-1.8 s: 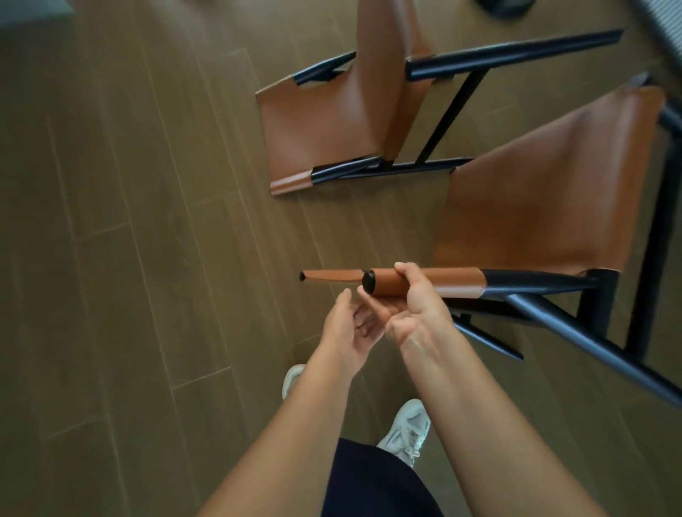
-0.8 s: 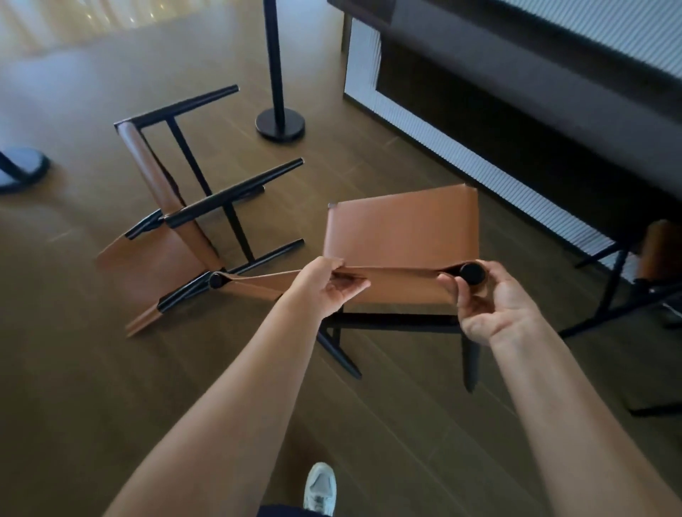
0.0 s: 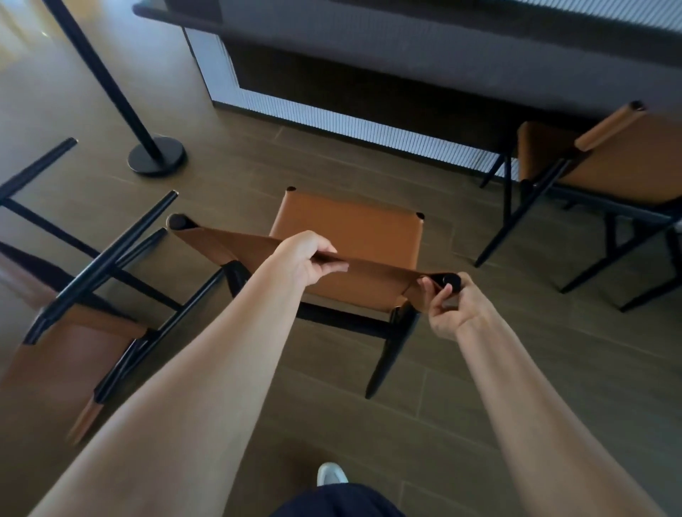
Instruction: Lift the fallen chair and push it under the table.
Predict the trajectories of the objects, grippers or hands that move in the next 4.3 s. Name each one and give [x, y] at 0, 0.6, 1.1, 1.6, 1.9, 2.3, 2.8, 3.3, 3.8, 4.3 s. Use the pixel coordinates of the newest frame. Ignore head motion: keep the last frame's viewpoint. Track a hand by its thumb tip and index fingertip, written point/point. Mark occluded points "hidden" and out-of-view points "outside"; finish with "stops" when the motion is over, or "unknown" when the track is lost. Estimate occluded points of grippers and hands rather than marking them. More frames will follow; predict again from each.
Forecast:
brown leather chair with black frame: [341, 272] [330, 289] [314, 296] [313, 277] [322, 249] [337, 188] [355, 141] [361, 110] [364, 96] [365, 89]
left hand: [336, 255]/[336, 247] [329, 308]/[325, 299] [282, 290]/[283, 303] [284, 267]/[276, 274] [297, 217]/[290, 219] [314, 140]/[315, 135] [328, 86]/[331, 87] [345, 47]/[347, 63] [349, 37]/[350, 57] [350, 36]/[351, 48]
right hand: [438, 274]/[418, 281] [426, 330]/[412, 340] [418, 317]/[383, 326] [380, 294]/[374, 291] [386, 230]/[390, 229] [395, 154]/[399, 150] [406, 97]/[411, 94] [417, 57]/[423, 76] [420, 45]/[421, 58] [420, 43]/[421, 56]

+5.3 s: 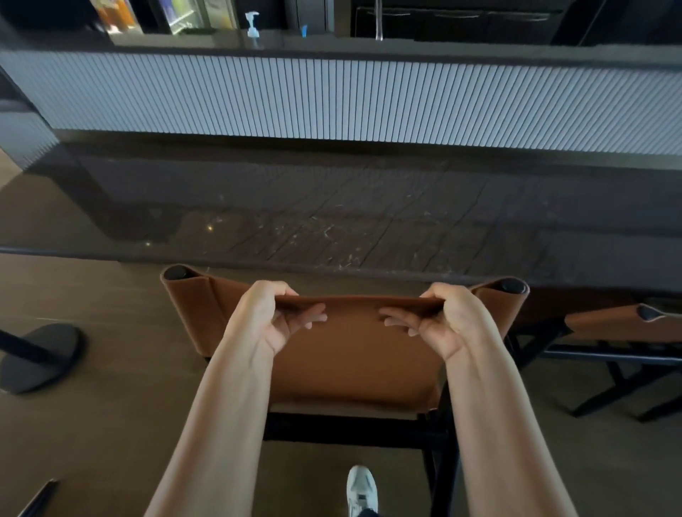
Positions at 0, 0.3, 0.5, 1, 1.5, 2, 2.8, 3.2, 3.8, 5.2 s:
brown leather chair with black frame: [352, 362] [391, 312] [399, 297] [396, 282] [378, 281] [377, 289] [371, 289] [372, 288] [368, 294] outside
left hand: [298, 303]/[310, 297] [346, 273]/[347, 265] [360, 273]/[360, 265] [356, 241]/[356, 251] [331, 220]/[345, 256] [342, 254]/[351, 263] [333, 291]/[343, 291] [333, 289]/[344, 292] [330, 279]/[335, 286] outside
right hand: [415, 297]/[413, 295] [445, 278]/[447, 266] [448, 282]/[448, 273] [447, 269]/[446, 262] [434, 246]/[438, 253] [426, 270]/[426, 263] [413, 303]/[416, 292] [411, 302]/[415, 292] [426, 299]/[420, 295] outside

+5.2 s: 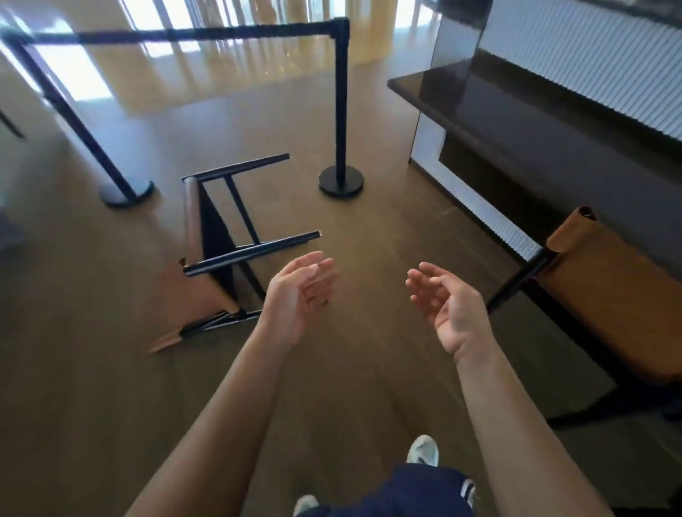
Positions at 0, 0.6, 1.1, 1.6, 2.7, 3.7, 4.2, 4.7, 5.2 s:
left hand: [316, 270]/[325, 254] outside/[1, 335] outside outside outside [73, 225]/[80, 228] [133, 280]/[137, 285] [156, 291]/[159, 293] [157, 294]/[155, 295]
right hand: [430, 283]/[417, 268] [164, 298]/[148, 294] [55, 255]/[36, 254] outside [14, 183]/[5, 177] [87, 238]/[88, 231] [141, 288]/[141, 282] [164, 294]/[163, 288] [160, 296]/[167, 290]

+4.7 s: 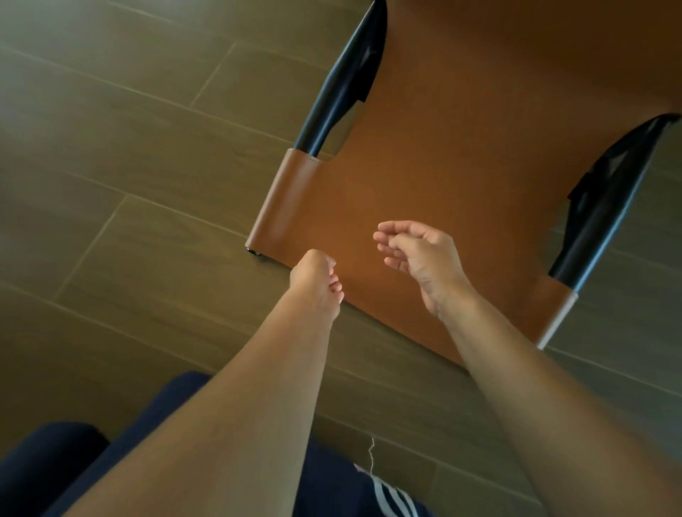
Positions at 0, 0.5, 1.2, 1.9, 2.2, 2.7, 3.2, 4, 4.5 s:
brown leather chair with black frame: [490, 117] [490, 117] [478, 133] outside outside outside outside outside outside
left hand: [333, 267]/[343, 265] [347, 269]/[343, 279] [363, 280]/[354, 281] unknown
right hand: [391, 243]/[378, 230] [372, 265]/[360, 240] [408, 330]/[372, 252] unknown

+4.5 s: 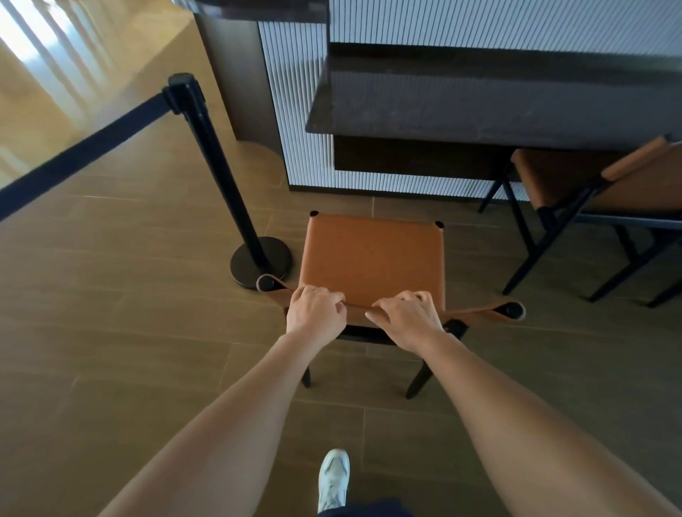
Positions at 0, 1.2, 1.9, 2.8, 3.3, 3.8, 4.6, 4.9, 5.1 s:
brown leather chair with black frame: [371, 288] [365, 274] [379, 241] [388, 173] [389, 142] [391, 131] [437, 107] [438, 110] [432, 115]
left hand: [337, 296]/[343, 296] [348, 267]/[338, 281] [357, 195]/[352, 215] [362, 91]/[349, 140] [369, 91]/[370, 89] [366, 89]/[369, 91] [413, 70]/[415, 65] [414, 88]/[414, 80] [413, 80]/[413, 81]
right hand: [366, 308]/[374, 308] [415, 275]/[419, 282] [422, 208]/[428, 212] [424, 127]/[424, 133] [425, 99]/[424, 102] [425, 96]/[424, 97] [473, 76]/[481, 71] [472, 93]/[478, 86] [468, 83]/[469, 97]

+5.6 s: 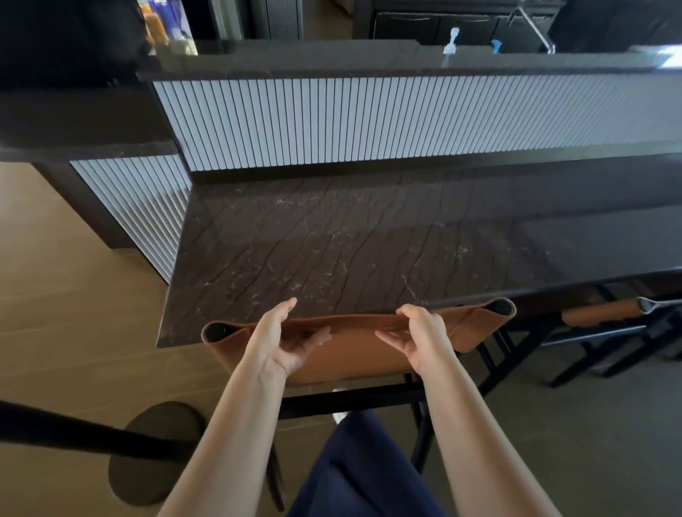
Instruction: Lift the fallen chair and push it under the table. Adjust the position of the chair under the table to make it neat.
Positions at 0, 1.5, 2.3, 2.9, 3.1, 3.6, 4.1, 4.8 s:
brown leather chair with black frame: [352, 357] [341, 351] [369, 362] [386, 344] [385, 344] [398, 353] [433, 402] [433, 402]
left hand: [304, 302]/[307, 320] [320, 366]/[321, 356] [321, 375]/[317, 361] [338, 353]/[334, 345] [339, 351]/[336, 342] [344, 341]/[336, 337] [392, 361]/[387, 342] [619, 419]/[614, 397]
right hand: [393, 316]/[393, 312] [396, 352]/[396, 344] [445, 361]/[448, 347] [454, 335]/[462, 326] [453, 332]/[459, 325] [468, 322]/[459, 326] [528, 358]/[507, 349] outside

